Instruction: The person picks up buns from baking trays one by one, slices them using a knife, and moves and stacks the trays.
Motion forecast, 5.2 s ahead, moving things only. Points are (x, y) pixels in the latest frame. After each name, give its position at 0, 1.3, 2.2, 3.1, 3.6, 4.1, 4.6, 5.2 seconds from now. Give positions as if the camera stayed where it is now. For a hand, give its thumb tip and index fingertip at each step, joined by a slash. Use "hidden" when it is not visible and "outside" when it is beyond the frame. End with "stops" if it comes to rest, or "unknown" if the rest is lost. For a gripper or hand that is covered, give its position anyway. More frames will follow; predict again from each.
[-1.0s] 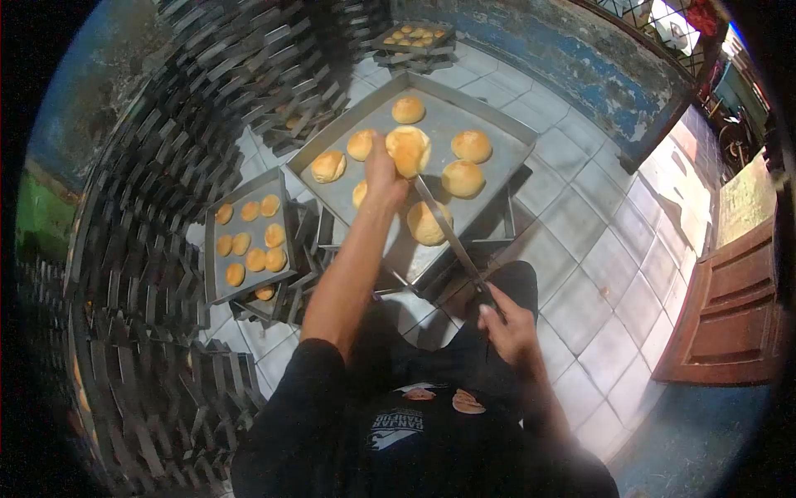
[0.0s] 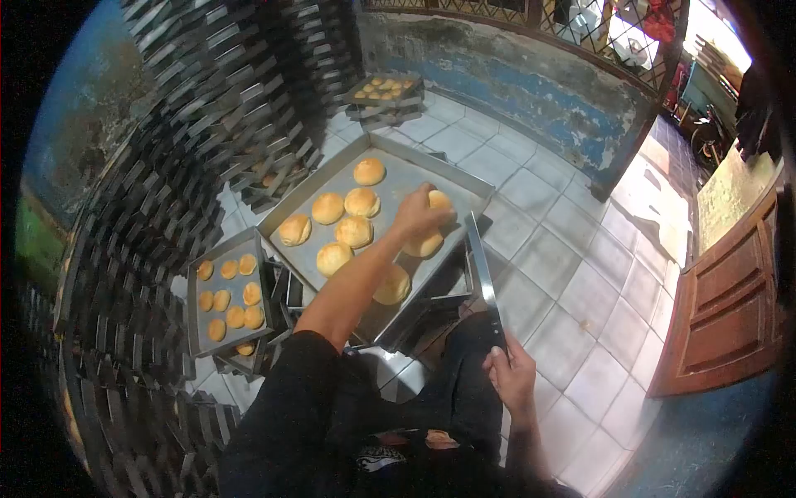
long knife with black handle: (485, 281) (388, 274) (391, 301) (400, 304) (409, 307) (419, 297) (471, 284) (472, 286)
golden round bun: (437, 204) (365, 247) (352, 246) (368, 250) (377, 249) (399, 245) (424, 186) (445, 194)
left hand: (452, 211)/(433, 191) (343, 208)/(365, 215) (333, 215)/(347, 220) (341, 218)/(363, 225) (326, 231)/(376, 224) (352, 227)/(396, 225) (384, 165)/(417, 171) (439, 252)/(428, 230)
right hand: (495, 349)/(498, 328) (415, 331)/(424, 300) (412, 347)/(417, 317) (417, 348)/(423, 321) (418, 340)/(423, 315) (424, 324)/(430, 300) (481, 353)/(483, 331) (481, 354)/(485, 331)

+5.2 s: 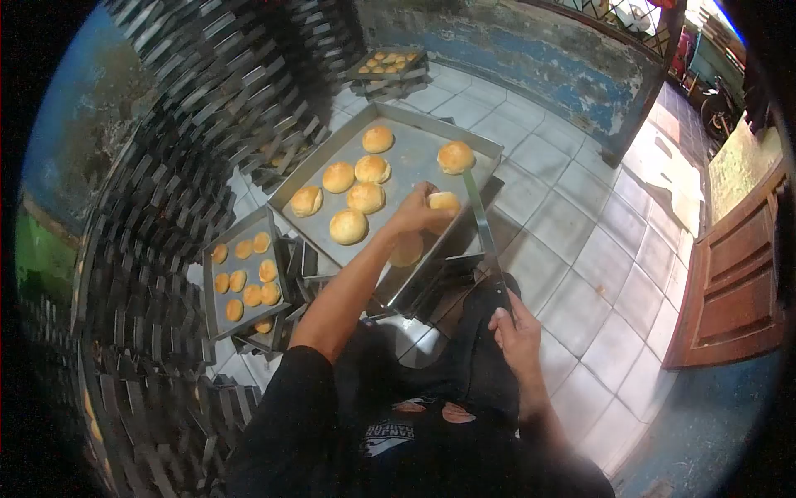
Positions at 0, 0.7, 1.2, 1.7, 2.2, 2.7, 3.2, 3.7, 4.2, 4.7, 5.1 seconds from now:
long knife with black handle: (486, 243) (457, 233) (501, 227) (472, 208) (413, 207) (420, 226) (422, 203) (415, 203) (414, 233) (415, 251) (420, 252)
golden round bun: (443, 204) (420, 193) (429, 200) stops
golden round bun: (377, 139) (377, 139) (378, 141) (390, 141) (383, 168) (388, 177) (415, 195) (416, 203) (397, 201) (387, 202) (391, 196)
left hand: (451, 212)/(440, 192) (395, 160)/(411, 170) (366, 121)/(358, 124) (400, 133)/(388, 125) (353, 144)/(373, 149) (360, 151)/(383, 156) (390, 167)/(407, 174) (387, 170)/(406, 176) (367, 169)/(386, 174) (359, 168)/(377, 172) (354, 164)/(381, 169)
right hand: (498, 312)/(500, 288) (468, 303)/(474, 275) (511, 290)/(516, 272) (487, 272)/(489, 249) (439, 275)/(447, 248) (444, 290)/(452, 261) (441, 270)/(449, 242) (439, 265)/(444, 238) (436, 282)/(441, 253) (436, 295)/(440, 269) (437, 293)/(440, 267)

